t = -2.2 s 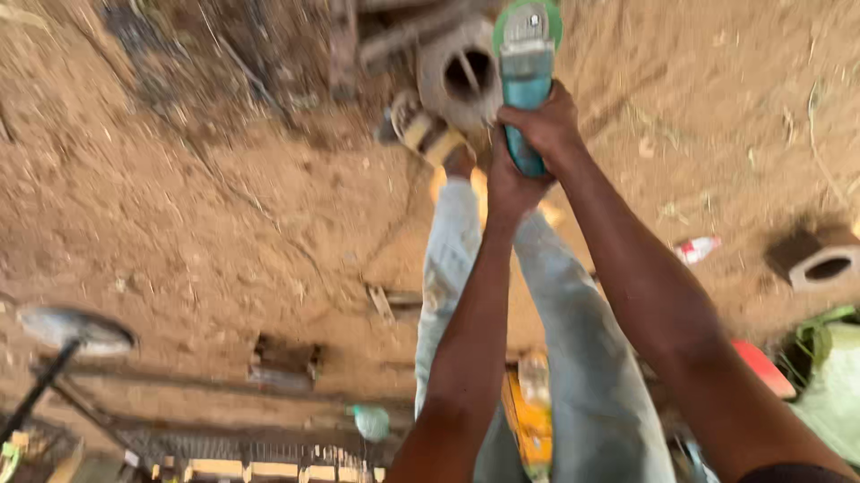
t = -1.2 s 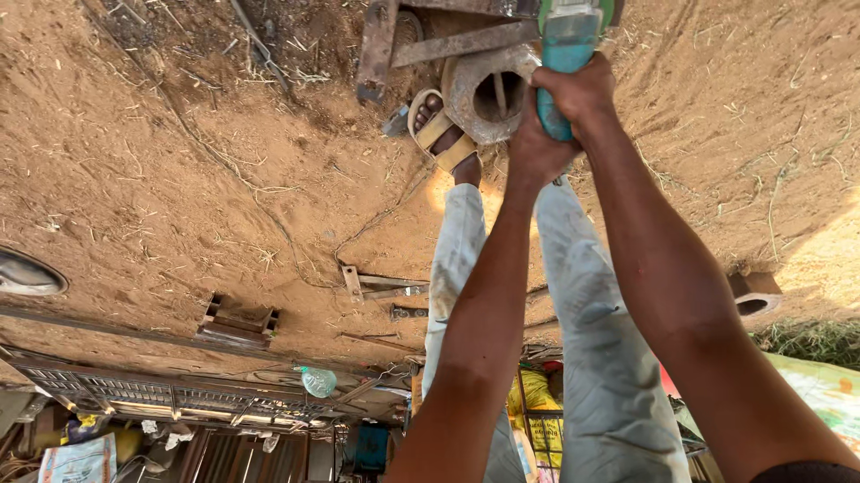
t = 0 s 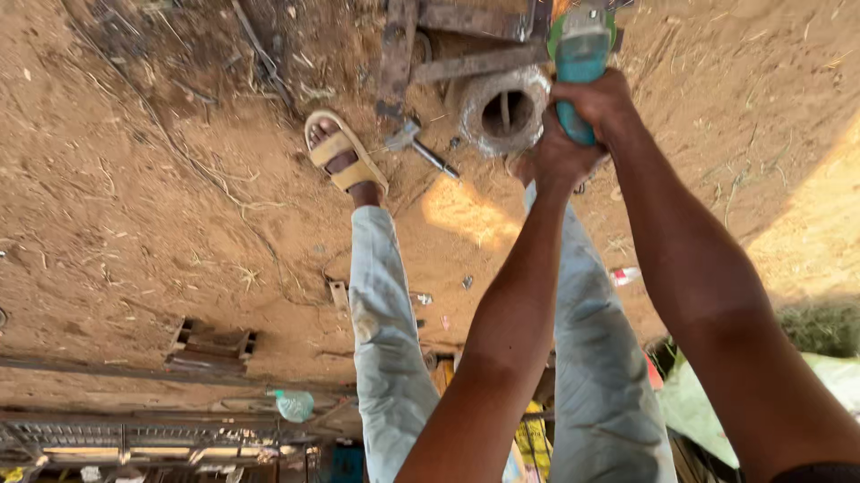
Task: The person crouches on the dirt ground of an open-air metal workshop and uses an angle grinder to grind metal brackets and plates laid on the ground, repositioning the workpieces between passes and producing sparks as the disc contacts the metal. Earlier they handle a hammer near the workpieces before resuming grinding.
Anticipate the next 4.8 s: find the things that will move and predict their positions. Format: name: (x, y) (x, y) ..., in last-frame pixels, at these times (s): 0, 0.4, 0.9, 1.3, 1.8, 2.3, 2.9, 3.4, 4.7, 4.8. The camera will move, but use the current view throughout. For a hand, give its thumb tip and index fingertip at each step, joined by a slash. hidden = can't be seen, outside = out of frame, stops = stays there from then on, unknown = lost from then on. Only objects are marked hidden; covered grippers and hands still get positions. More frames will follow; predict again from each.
teal angle grinder: (580, 64) (582, 58) (583, 58) (584, 58) (584, 56) (584, 57) (605, 135) (509, 129) (498, 82) (496, 82)
left hand: (623, 132)/(557, 89) (623, 137)/(556, 93) (622, 137)/(556, 95) (623, 138)/(557, 98) (621, 138)/(557, 98) (625, 140)/(560, 103) (640, 212)/(574, 164) (552, 196)/(490, 154) (524, 147)/(493, 95) (528, 147)/(497, 95)
right hand: (550, 91)/(562, 83) (552, 89)/(566, 82) (552, 86)/(566, 82) (552, 87)/(567, 84) (552, 85)/(567, 81) (549, 90)/(565, 83) (578, 168)/(593, 148) (479, 152)/(502, 137) (460, 79)/(504, 101) (457, 81)/(501, 104)

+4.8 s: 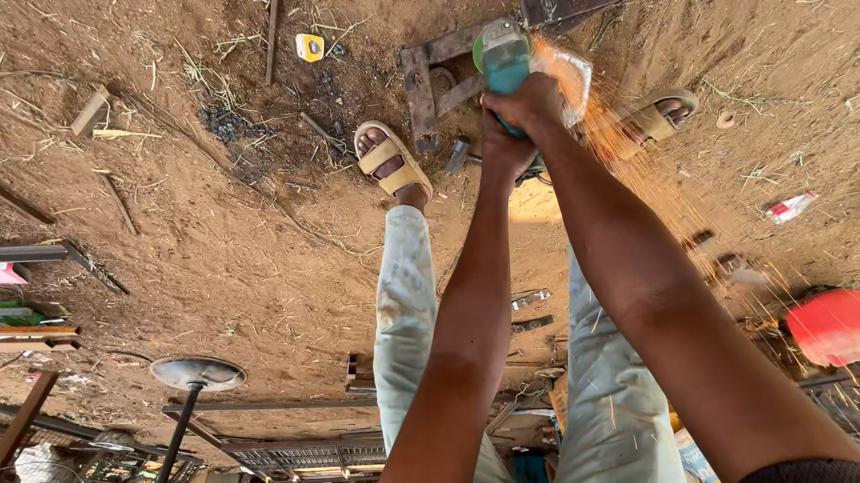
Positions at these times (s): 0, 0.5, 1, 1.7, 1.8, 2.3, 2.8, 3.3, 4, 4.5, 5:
teal angle grinder: (507, 74) (504, 71) (505, 71) (508, 76) (508, 75) (556, 95) (585, 37) (590, 33) stops
left hand: (562, 118)/(515, 83) (561, 112)/(522, 73) (561, 120)/(520, 84) (562, 118)/(521, 83) (563, 118)/(522, 83) (597, 140)/(555, 106) (656, 91)/(587, 50) (659, 83)/(585, 48) (659, 74)/(584, 48) (661, 69)/(585, 43) (659, 62)/(586, 38)
right hand: (466, 92)/(519, 90) (467, 93)/(520, 87) (463, 90)/(518, 85) (470, 95)/(526, 89) (471, 96)/(527, 90) (523, 116)/(574, 88) (559, 69)/(608, 31) (567, 66)/(611, 28) (572, 63)/(614, 27) stops

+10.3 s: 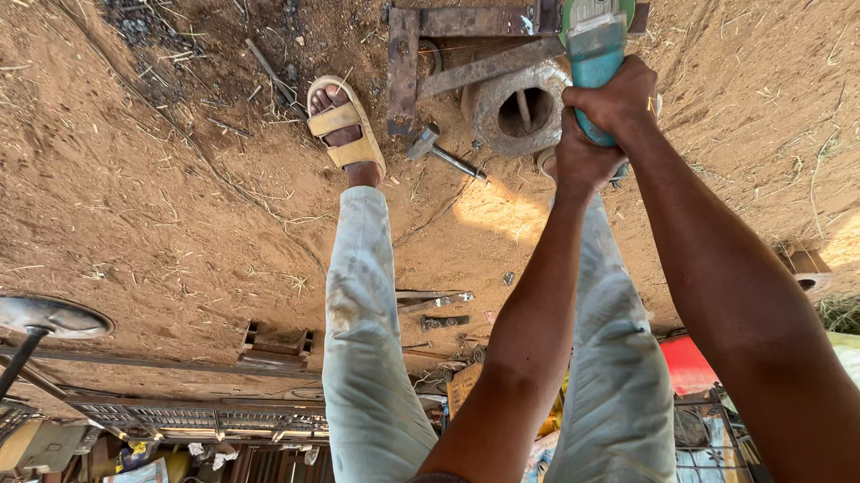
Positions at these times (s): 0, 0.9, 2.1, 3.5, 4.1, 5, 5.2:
teal angle grinder: (597, 60) (596, 55) (596, 53) (597, 56) (597, 51) (620, 92) (576, 134)
left hand: (654, 131)/(584, 82) (659, 125)/(590, 74) (656, 130)/(588, 77) (653, 129)/(585, 79) (655, 129)/(587, 79) (640, 179)/(583, 126) (607, 214)/(555, 169)
right hand: (568, 95)/(615, 74) (570, 92)/(616, 70) (570, 90)/(616, 69) (571, 90)/(614, 71) (570, 88)/(614, 70) (584, 119)/(620, 103) (550, 161)/(577, 140)

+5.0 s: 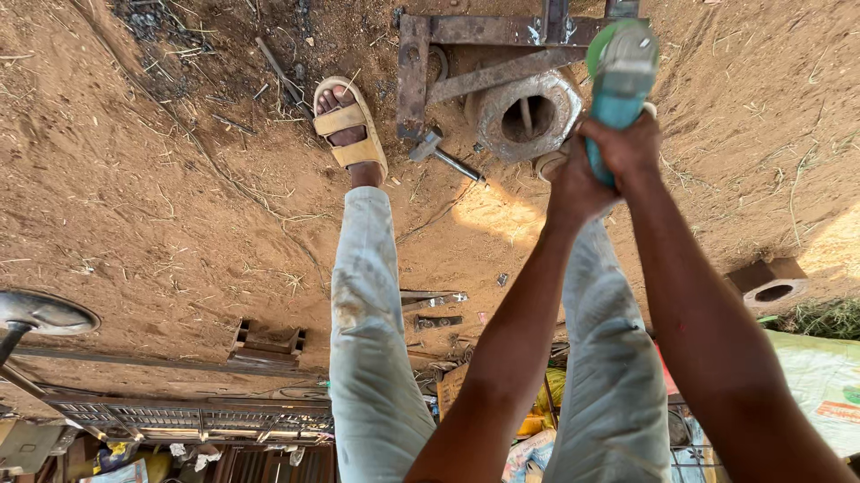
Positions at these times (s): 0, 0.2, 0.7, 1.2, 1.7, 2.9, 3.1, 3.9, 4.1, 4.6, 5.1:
teal angle grinder: (618, 102) (575, 141) (578, 144) (606, 174) (624, 197) (579, 261) (581, 264) (577, 267) (578, 266) (564, 252) (544, 193)
rusty welded steel bracket frame: (500, 43) (500, 43) (500, 43) (500, 43) (490, 49) (480, 104) (475, 104) (489, 118) (496, 112) (562, 114) (562, 114)
large hollow hexagonal metal block: (524, 114) (524, 114) (524, 114) (524, 114) (524, 114) (524, 114) (528, 112) (504, 124) stops
left hand: (635, 186)/(582, 133) (603, 218)/(554, 173) (598, 221)/(553, 174) (594, 266)/(559, 203) (437, 98)/(379, 66) (445, 178)/(409, 153) (451, 182)/(410, 158) (438, 164)/(404, 128) (439, 161)/(403, 131) (525, 323)/(511, 250) (486, 245)/(520, 186)
right hand: (583, 126)/(618, 112) (550, 166)/(576, 146) (551, 166)/(573, 147) (588, 195)/(584, 172) (608, 214)/(601, 185) (572, 274)/(562, 252) (573, 275)/(564, 253) (570, 277)/(562, 255) (571, 278)/(561, 254) (560, 271)/(542, 239) (532, 187)/(528, 179)

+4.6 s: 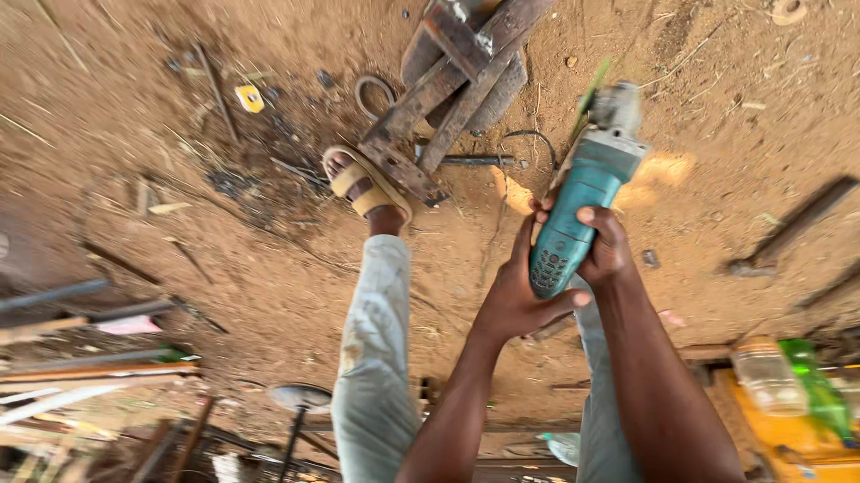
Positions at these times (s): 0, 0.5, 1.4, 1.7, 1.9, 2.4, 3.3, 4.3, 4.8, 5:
teal angle grinder: (589, 186) (506, 134) (483, 80) (481, 82) (482, 79) (483, 78) (496, 67) (477, 83) (474, 89) (471, 89)
left hand: (574, 297)/(526, 216) (468, 224)/(453, 145) (455, 169)/(439, 108) (455, 172)/(436, 113) (457, 172)/(434, 111) (457, 172)/(433, 116) (472, 167)/(438, 113) (455, 179)/(421, 129) (456, 184)/(420, 130) (447, 183)/(415, 130)
right hand: (582, 213)/(555, 185) (465, 139)/(482, 131) (444, 80)/(473, 87) (443, 77)/(471, 91) (447, 74)/(474, 89) (451, 75)/(477, 87) (465, 70)/(494, 82) (444, 82)/(469, 98) (442, 86)/(470, 104) (440, 86)/(468, 106)

